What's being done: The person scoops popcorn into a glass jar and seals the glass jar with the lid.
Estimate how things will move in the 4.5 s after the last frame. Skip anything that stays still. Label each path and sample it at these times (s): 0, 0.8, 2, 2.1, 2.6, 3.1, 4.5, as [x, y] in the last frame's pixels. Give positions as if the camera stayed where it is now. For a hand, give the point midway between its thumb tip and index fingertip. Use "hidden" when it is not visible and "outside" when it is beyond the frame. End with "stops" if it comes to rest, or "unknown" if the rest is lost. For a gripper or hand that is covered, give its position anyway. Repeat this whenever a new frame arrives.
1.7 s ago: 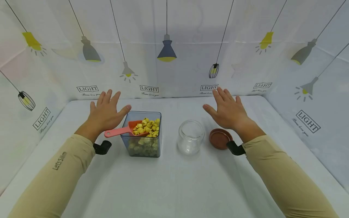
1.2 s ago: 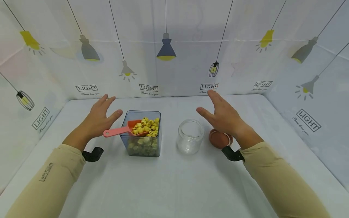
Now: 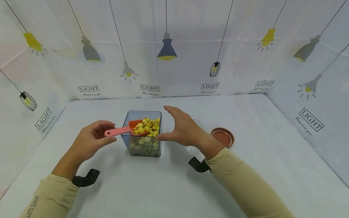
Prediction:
pink plastic scoop: [130, 128] [131, 122] [135, 120] [135, 120] [137, 120] [136, 120] [133, 120]
left hand: [122, 131] [122, 118] [127, 113] [126, 113] [129, 114] [127, 113] [124, 115]

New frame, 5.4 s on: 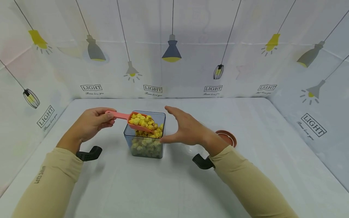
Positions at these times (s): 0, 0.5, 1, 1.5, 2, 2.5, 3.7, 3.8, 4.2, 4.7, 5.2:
pink plastic scoop: [131, 118] [130, 116] [140, 111] [154, 108] [163, 110] [171, 114] [178, 117] [179, 117] [181, 117] [183, 118] [184, 117]
left hand: [122, 113] [120, 111] [129, 107] [143, 102] [151, 104] [159, 107] [169, 109] [170, 109] [173, 108] [176, 108] [178, 107]
right hand: [167, 123] [187, 124] [202, 130] stops

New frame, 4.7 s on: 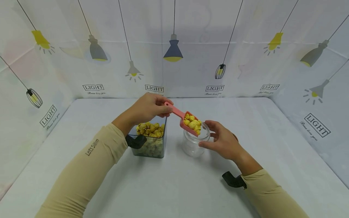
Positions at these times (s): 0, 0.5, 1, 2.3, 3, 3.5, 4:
pink plastic scoop: [184, 117] [185, 117] [183, 116] [182, 115] [159, 111] [138, 112] [129, 116]
left hand: [177, 108] [179, 107] [177, 106] [175, 104] [149, 101] [126, 103] [118, 104]
right hand: [205, 131] [205, 131] [205, 131] [205, 132] [206, 126] [187, 124] [169, 123]

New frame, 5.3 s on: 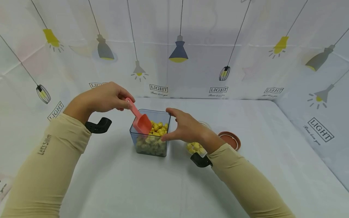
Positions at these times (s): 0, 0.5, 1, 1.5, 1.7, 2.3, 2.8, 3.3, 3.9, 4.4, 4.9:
left hand: [139, 105] [144, 109] [140, 107] [140, 106] [141, 107] [141, 106] [140, 107] [139, 107] [135, 110] [133, 112] [134, 113]

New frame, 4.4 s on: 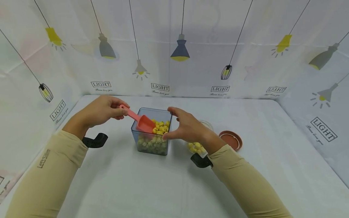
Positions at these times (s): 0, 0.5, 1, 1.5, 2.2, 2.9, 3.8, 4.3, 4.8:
pink plastic scoop: [140, 120] [141, 121] [146, 122] [147, 121] [152, 122] [150, 122] [146, 119] [146, 117] [144, 113]
left hand: [134, 111] [135, 112] [140, 114] [142, 113] [145, 117] [144, 114] [137, 113] [137, 112] [135, 109]

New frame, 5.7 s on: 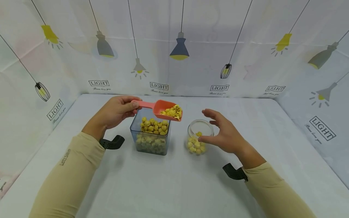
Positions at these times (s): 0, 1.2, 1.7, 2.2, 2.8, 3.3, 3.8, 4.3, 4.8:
pink plastic scoop: [156, 108] [180, 116] [185, 117] [188, 116] [188, 116] [182, 113] [166, 112] [153, 111] [141, 110]
left hand: [145, 103] [171, 107] [178, 108] [183, 105] [182, 105] [175, 103] [156, 102] [142, 102] [131, 101]
right hand: [204, 124] [207, 131] [207, 131] [207, 132] [207, 132] [208, 130] [201, 125] [181, 122] [170, 122]

